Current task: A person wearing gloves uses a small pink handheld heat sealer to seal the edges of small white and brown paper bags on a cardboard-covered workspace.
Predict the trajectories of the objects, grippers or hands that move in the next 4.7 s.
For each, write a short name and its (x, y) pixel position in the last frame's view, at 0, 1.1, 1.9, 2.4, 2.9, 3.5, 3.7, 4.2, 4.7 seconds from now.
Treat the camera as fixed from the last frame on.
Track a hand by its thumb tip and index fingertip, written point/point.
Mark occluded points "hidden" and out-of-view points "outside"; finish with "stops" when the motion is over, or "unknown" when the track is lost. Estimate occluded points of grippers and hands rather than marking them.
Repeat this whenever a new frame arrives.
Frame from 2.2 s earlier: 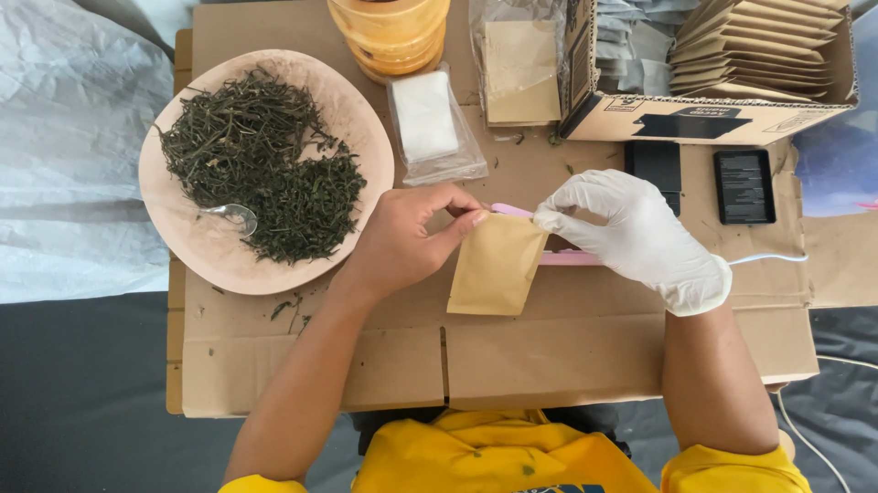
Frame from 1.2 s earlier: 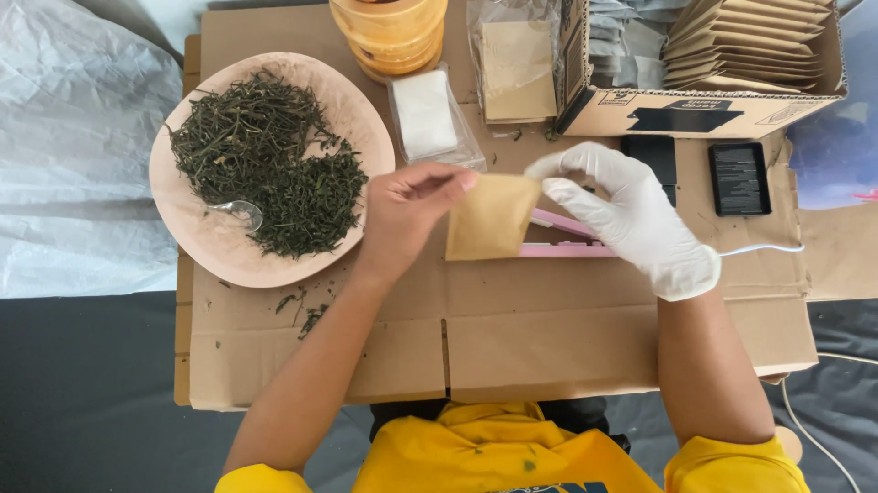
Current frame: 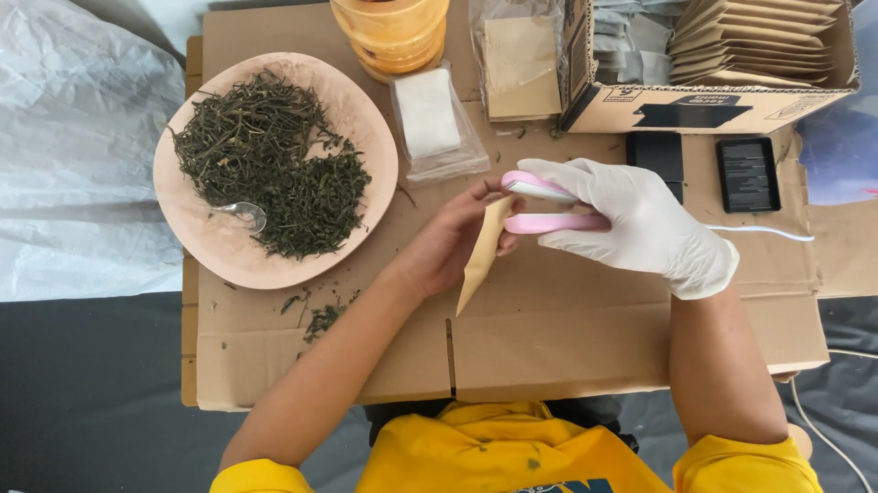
brown paper pouch: (483, 252) (492, 262) (509, 230) (510, 250) (520, 264) (520, 268) (518, 268) (509, 261) (493, 244)
pink handheld heat sealer: (587, 212) (586, 215) (597, 207) (579, 222) (583, 223) (582, 227) (583, 228) (587, 225) (607, 220)
left hand: (503, 204)/(511, 194) (498, 226)/(483, 172) (500, 201)/(497, 184) (505, 206)/(509, 202) (511, 214)/(519, 217) (513, 213)/(510, 230) (510, 215)/(508, 231) (502, 210)/(499, 225) (477, 192)/(480, 205)
right hand: (540, 236)/(522, 171) (533, 242)/(528, 184) (544, 229)/(542, 195) (542, 240)/(536, 207) (541, 246)/(535, 217) (548, 242)/(542, 232) (546, 244)/(539, 235) (548, 237)/(538, 237) (575, 222)/(564, 229)

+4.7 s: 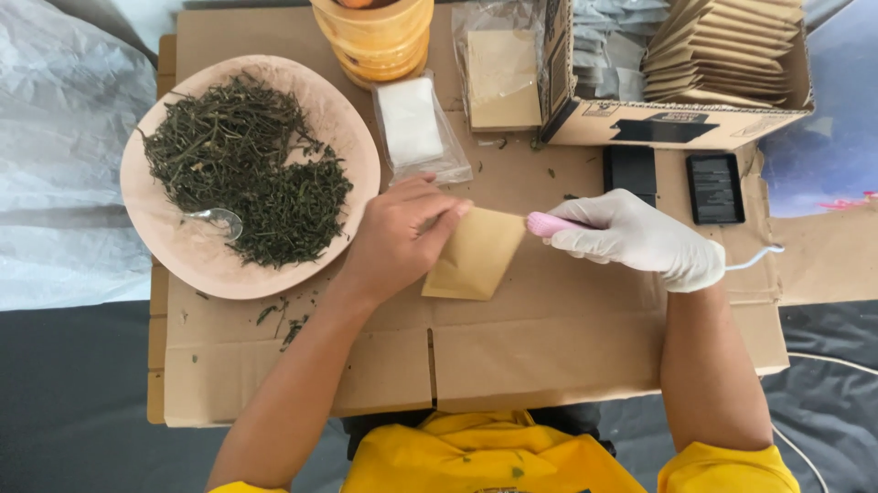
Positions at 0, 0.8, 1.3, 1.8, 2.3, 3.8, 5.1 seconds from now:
brown paper pouch: (473, 253) (499, 283) (491, 278) (426, 228) (478, 285) (481, 161) (465, 174)
pink handheld heat sealer: (583, 230) (569, 243) (568, 241) (601, 207) (573, 248) (553, 230) (582, 232)
left hand: (457, 202)/(461, 214) (499, 231)/(501, 245) (488, 226)/(488, 241) (390, 165)/(399, 178) (491, 230)/(482, 246) (504, 236)/(509, 223) (503, 243)/(508, 256)
right hand: (553, 231)/(542, 239) (530, 257)/(518, 246) (534, 250)/(527, 253) (572, 204)/(561, 213) (526, 273)/(517, 242) (519, 233)/(520, 235) (540, 193)/(529, 215)

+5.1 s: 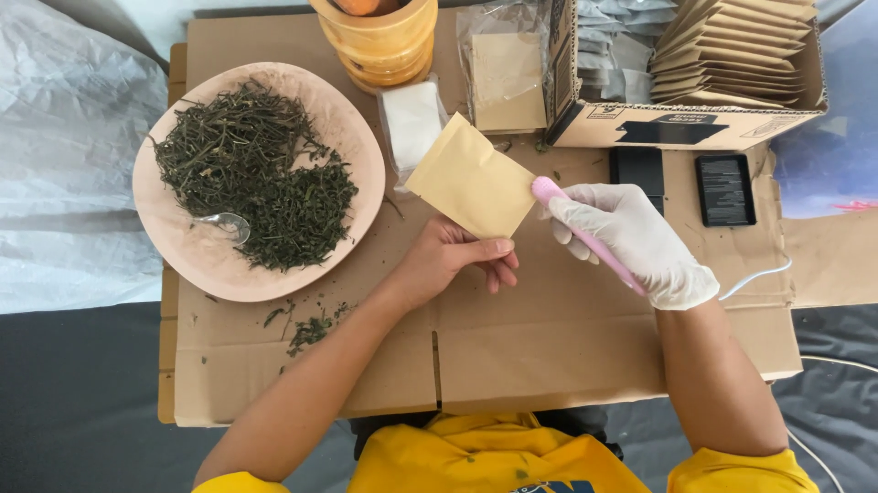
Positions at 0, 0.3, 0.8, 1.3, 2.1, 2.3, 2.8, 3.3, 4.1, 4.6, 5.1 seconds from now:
brown paper pouch: (472, 178) (472, 175) (457, 176) (480, 183) (475, 174) (472, 176) (457, 175) (471, 193) (460, 193) (466, 202) (470, 207)
pink handheld heat sealer: (590, 237) (589, 237) (624, 215) (551, 242) (574, 242) (588, 235) (559, 219) (556, 224) (573, 216) (581, 206) (574, 218)
left hand: (510, 247)/(515, 261) (508, 241)/(515, 255) (497, 245)/(506, 255) (511, 249)/(524, 259) (509, 244)/(514, 261) (505, 247)/(511, 263) (504, 231)/(515, 242) (516, 242)/(529, 244) (510, 225)/(516, 222) (508, 241)/(515, 239) (501, 235)/(504, 237)
right hand: (547, 197)/(537, 219) (548, 191)/(537, 216) (602, 161)/(580, 180) (504, 250)/(512, 243) (533, 200)/(530, 227) (552, 177)/(543, 201) (534, 216)/(525, 216) (523, 224)/(523, 216) (523, 230)/(534, 195) (529, 209)/(546, 189) (531, 233)/(542, 183)

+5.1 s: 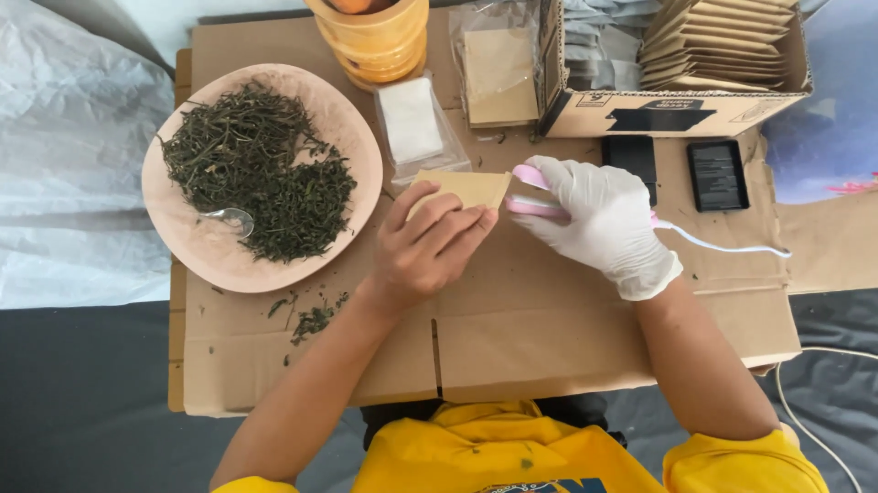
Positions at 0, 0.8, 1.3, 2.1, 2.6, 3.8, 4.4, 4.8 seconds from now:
brown paper pouch: (460, 190) (486, 224) (482, 234) (480, 219) (474, 233) (478, 197) (469, 180) (470, 174)
pink handheld heat sealer: (565, 204) (562, 222) (561, 229) (578, 216) (588, 212) (569, 216) (551, 223) (566, 210)
left hand: (490, 217)/(493, 219) (485, 209)/(483, 195) (497, 220)/(496, 212) (460, 194)/(461, 194) (465, 203)/(465, 197) (524, 234)/(530, 230) (508, 236)/(506, 229) (501, 240)/(500, 240)
right hand: (523, 220)/(533, 171) (509, 239)/(514, 188) (500, 247)/(512, 205) (520, 230)/(523, 194) (537, 224)/(536, 187) (532, 213)/(535, 206) (513, 221)/(512, 215) (528, 204)/(526, 199)

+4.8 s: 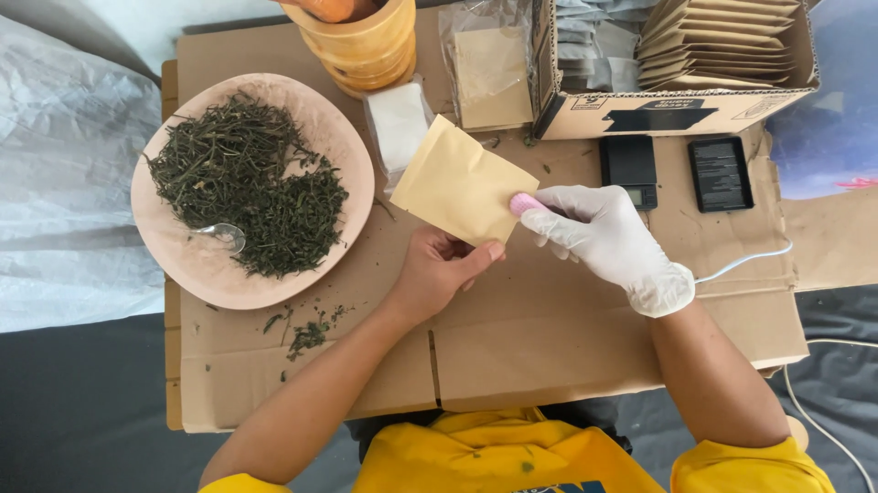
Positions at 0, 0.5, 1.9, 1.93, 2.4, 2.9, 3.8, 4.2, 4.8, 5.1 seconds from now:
brown paper pouch: (464, 182) (461, 183) (459, 179) (459, 178) (443, 188) (484, 170) (445, 200) (457, 218) stops
pink handheld heat sealer: (562, 218) (573, 198) (558, 206) (560, 204) (578, 193) (579, 206) (562, 212) (574, 209) (562, 218) (558, 218)
left hand: (497, 249)/(496, 248) (493, 251)/(494, 251) (497, 247)/(490, 260) (496, 246)/(489, 260) (495, 237)/(489, 251) (494, 232)/(466, 200) (495, 241)/(505, 239) (502, 257)/(508, 254) (427, 189)/(423, 176) (431, 186)/(432, 175)
right hand: (523, 213)/(522, 206) (542, 188)/(534, 187) (527, 199)/(523, 196) (528, 198)/(525, 195) (556, 186)/(548, 181) (532, 212)/(534, 193) (510, 225)/(521, 191) (518, 203)/(534, 181) (497, 224)/(521, 164) (515, 201)/(525, 153)

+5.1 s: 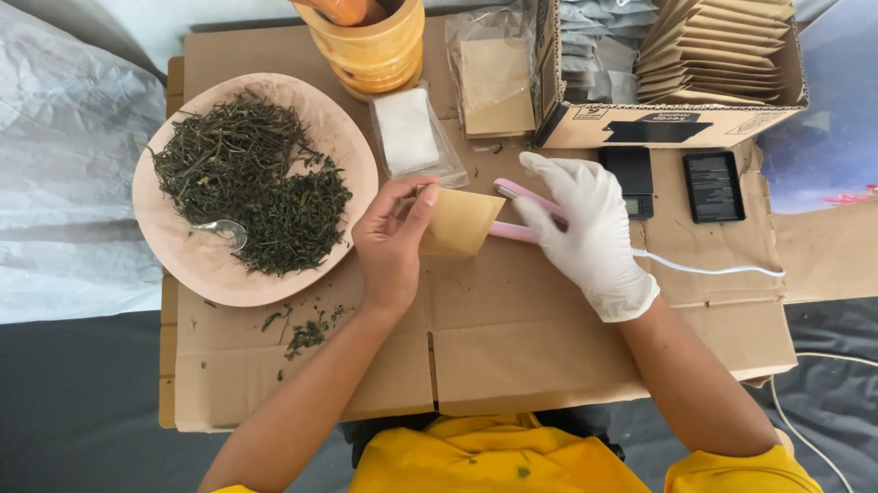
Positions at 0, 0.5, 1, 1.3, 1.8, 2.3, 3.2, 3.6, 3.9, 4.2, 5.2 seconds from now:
brown paper pouch: (460, 222) (482, 246) (542, 202) (712, 101) (746, 71) (735, 72) (728, 86) (711, 91) (709, 88) (708, 88) hidden
left hand: (435, 191)/(436, 179) (474, 217)/(474, 204) (513, 203)/(511, 190) (668, 94)/(669, 99) (700, 48)/(707, 62) (691, 63)/(684, 74) (672, 62)/(683, 68) (681, 86)/(668, 53) (663, 83)/(654, 62) (651, 84)/(663, 72) (574, 59)/(585, 48)
right hand: (516, 209)/(526, 162) (503, 225)/(505, 216) (544, 204)/(552, 188) (723, 95)/(740, 104) (760, 70)/(785, 89) (756, 60)/(799, 80) (749, 86)/(776, 60) (741, 85)/(777, 22) (741, 75)/outside (723, 76)/(757, 8) outside/(651, 2)

